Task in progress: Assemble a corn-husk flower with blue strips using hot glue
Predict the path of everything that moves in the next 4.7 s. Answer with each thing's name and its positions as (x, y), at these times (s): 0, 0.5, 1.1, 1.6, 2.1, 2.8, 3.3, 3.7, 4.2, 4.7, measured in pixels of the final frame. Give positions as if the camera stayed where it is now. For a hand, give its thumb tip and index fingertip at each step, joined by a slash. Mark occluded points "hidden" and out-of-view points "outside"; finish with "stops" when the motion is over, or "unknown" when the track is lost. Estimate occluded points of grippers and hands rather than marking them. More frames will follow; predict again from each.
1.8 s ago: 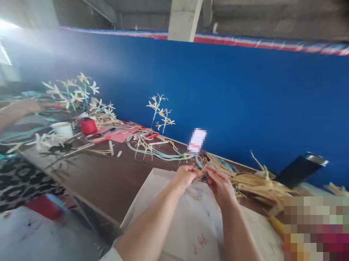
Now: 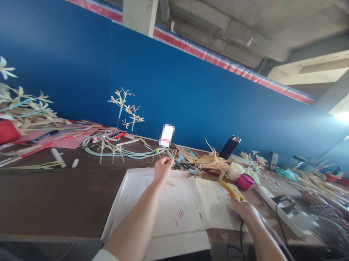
yellow hot glue gun: (233, 193) (252, 179) (222, 180) (201, 178) (195, 175) stops
small thin corn-husk piece: (173, 158) (175, 159) (175, 159) (178, 162) stops
left hand: (174, 159)/(174, 160) (175, 160)/(175, 162) (175, 161)/(176, 163) (176, 162)/(178, 165) (177, 164)/(178, 166) stops
right hand: (231, 196)/(237, 204) (247, 189)/(245, 187) (220, 189)/(222, 194) (200, 185)/(197, 181) (191, 182)/(193, 180) (190, 181)/(193, 181) (191, 182)/(194, 181) (191, 182)/(193, 181) (191, 182)/(193, 183) (191, 182)/(194, 184)

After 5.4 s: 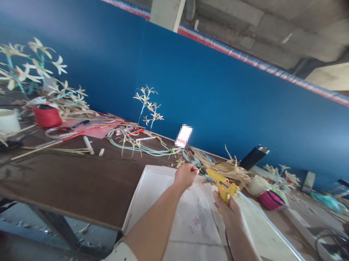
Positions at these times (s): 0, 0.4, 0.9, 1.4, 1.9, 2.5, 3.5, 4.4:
yellow hot glue gun: (223, 186) (225, 186) (226, 187) (227, 186) (227, 186) (227, 187) (270, 216) (255, 210)
right hand: (214, 190)/(215, 192) (216, 190)/(217, 193) (216, 191)/(217, 193) (216, 190)/(218, 192) (216, 190)/(218, 193) (217, 190)/(219, 193) (258, 214)/(264, 221) (256, 204)/(257, 203)

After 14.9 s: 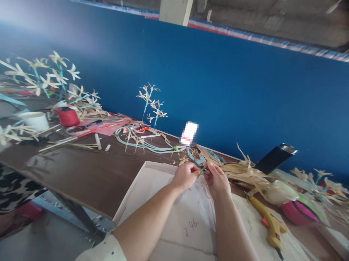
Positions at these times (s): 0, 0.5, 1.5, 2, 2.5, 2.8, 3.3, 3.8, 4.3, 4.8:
small thin corn-husk piece: (203, 170) (203, 170) (205, 171) (203, 171) (200, 169) (197, 165) (199, 167) (196, 165) (199, 166) (199, 168)
right hand: (209, 163)/(209, 163) (208, 163)/(209, 165) (210, 162)/(210, 165) (209, 163)/(209, 165) (212, 161)/(206, 160) (201, 166)/(198, 163) (201, 166)/(201, 168) (199, 169)/(197, 162) (202, 166)/(199, 164) (203, 167)/(202, 169)

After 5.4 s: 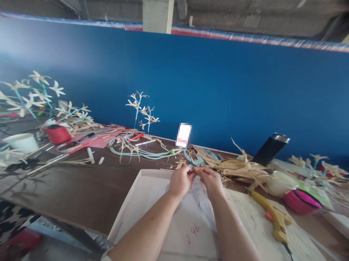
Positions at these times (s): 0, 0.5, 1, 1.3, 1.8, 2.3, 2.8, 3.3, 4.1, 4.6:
right hand: (195, 167)/(195, 169) (198, 167)/(198, 171) (198, 167)/(197, 171) (196, 168)/(193, 167) (197, 169)/(196, 159) (202, 164)/(199, 159) (201, 165)/(199, 164) (205, 163)/(200, 159) (202, 163)/(200, 165) (202, 163)/(200, 164)

